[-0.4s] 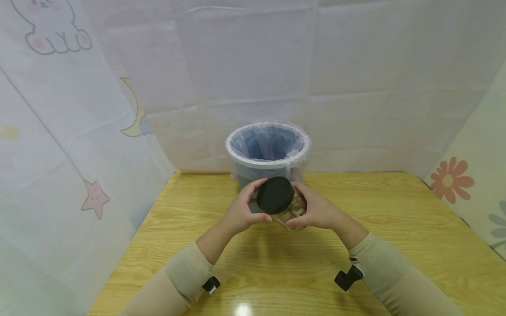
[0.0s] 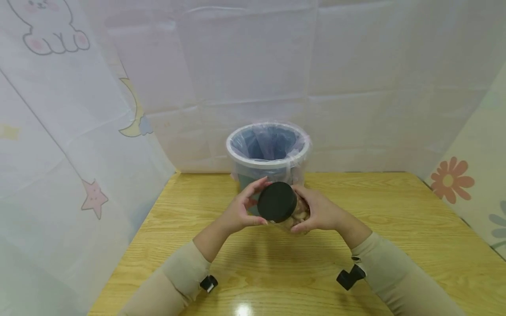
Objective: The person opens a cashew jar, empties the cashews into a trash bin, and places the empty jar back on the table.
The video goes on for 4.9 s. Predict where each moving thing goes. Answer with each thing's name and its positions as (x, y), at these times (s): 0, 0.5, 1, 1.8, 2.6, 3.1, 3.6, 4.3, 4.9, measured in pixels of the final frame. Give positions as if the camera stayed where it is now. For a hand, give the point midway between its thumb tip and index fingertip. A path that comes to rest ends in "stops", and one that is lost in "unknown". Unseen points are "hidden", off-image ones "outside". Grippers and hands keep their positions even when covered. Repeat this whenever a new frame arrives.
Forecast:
clear plastic jar of cashews: (293, 214) (293, 220) (290, 219) (290, 211) (288, 207) (290, 205) (297, 200) (303, 195) (302, 197)
black round jar lid: (277, 202) (277, 209) (275, 206) (272, 200) (268, 196) (266, 195) (261, 193) (260, 201) (265, 220)
left hand: (272, 199) (273, 206) (280, 206) (281, 201) (277, 195) (274, 195) (270, 194) (267, 203) (272, 222)
right hand: (291, 213) (292, 217) (289, 216) (287, 210) (287, 209) (291, 208) (299, 202) (309, 195) (308, 199)

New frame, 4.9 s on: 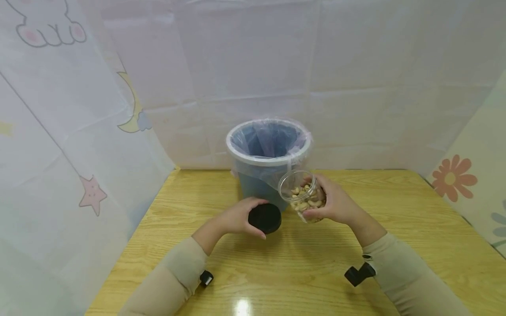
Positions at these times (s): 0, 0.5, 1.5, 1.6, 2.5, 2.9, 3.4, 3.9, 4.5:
clear plastic jar of cashews: (303, 195) (302, 196) (301, 196) (301, 196) (302, 195) (304, 194) (305, 193) (307, 192) (310, 188)
black round jar lid: (265, 219) (267, 227) (265, 237) stops
left hand: (272, 220) (274, 227) (270, 237) (270, 238) (271, 232) (264, 215) (246, 178) (233, 146) (237, 140)
right hand: (309, 197) (308, 198) (307, 197) (307, 197) (307, 195) (309, 195) (310, 194) (312, 192) (315, 188)

